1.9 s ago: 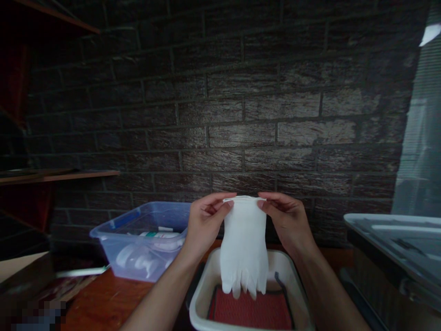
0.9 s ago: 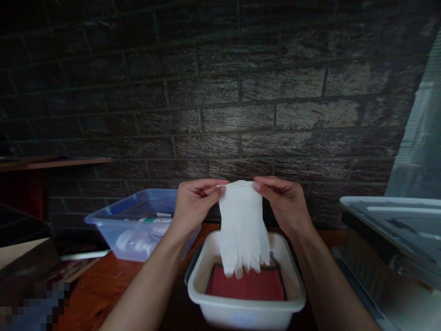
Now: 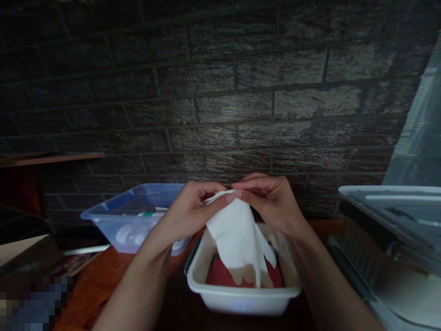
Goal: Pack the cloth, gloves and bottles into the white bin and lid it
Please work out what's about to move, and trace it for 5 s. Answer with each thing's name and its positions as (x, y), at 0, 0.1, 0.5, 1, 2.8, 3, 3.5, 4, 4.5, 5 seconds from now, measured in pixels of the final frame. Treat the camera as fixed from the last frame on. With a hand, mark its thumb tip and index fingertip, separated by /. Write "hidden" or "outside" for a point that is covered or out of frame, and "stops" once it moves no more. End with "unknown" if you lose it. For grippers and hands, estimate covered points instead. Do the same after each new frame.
pair of white gloves: (239, 236) (236, 238) (231, 223) (231, 207) (232, 213) (227, 208) (231, 204) (239, 214) (238, 218) (253, 245)
left hand: (235, 199)/(235, 209) (235, 197)/(234, 207) (243, 174)/(234, 189) (234, 139)/(224, 159) (226, 162)/(217, 173) (224, 160)/(216, 171) (233, 155)/(224, 168) (239, 155)/(227, 168) (214, 181)/(213, 184) (222, 230)/(220, 239)
right hand: (235, 194)/(232, 188) (236, 194)/(232, 188) (234, 207)/(227, 196) (241, 226)/(234, 216) unknown

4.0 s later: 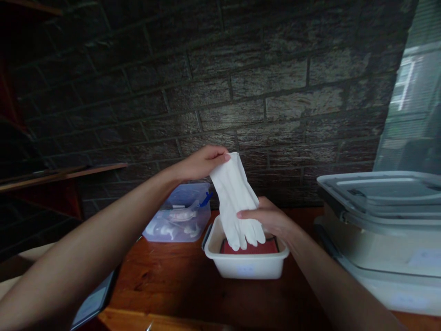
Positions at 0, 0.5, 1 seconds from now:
pair of white gloves: (237, 201) (239, 207) (251, 226)
left hand: (233, 159)/(226, 169) (218, 179)/(218, 182) (227, 215)/(226, 222)
right hand: (239, 216)/(235, 207) (245, 215)/(243, 210) (253, 220)/(254, 214)

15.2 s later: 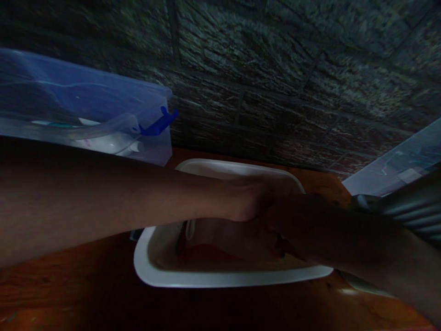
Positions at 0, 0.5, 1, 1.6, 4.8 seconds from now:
pair of white gloves: (238, 235) (238, 237) (227, 240) (236, 227) (236, 227)

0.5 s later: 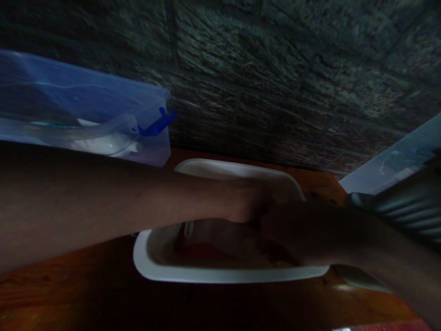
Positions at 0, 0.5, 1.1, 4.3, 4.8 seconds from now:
pair of white gloves: (236, 236) (225, 238) (234, 223) stops

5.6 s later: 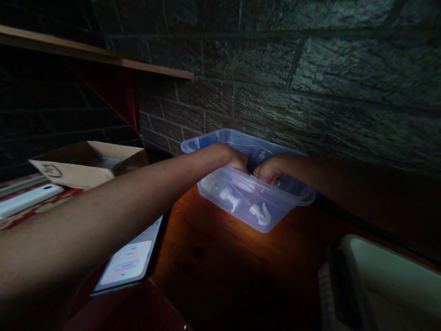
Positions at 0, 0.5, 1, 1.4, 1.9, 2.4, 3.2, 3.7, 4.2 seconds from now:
white disinfectant bottle with green label: (245, 183) (249, 167) (281, 159) (380, 113) hidden hidden hidden hidden hidden
left hand: (246, 181)/(241, 181) (249, 173)/(254, 163) (281, 172)/(278, 151) (409, 158)/(378, 126) unknown
right hand: (257, 194)/(257, 192) (260, 168)/(260, 168) (312, 145)/(299, 142) outside unknown

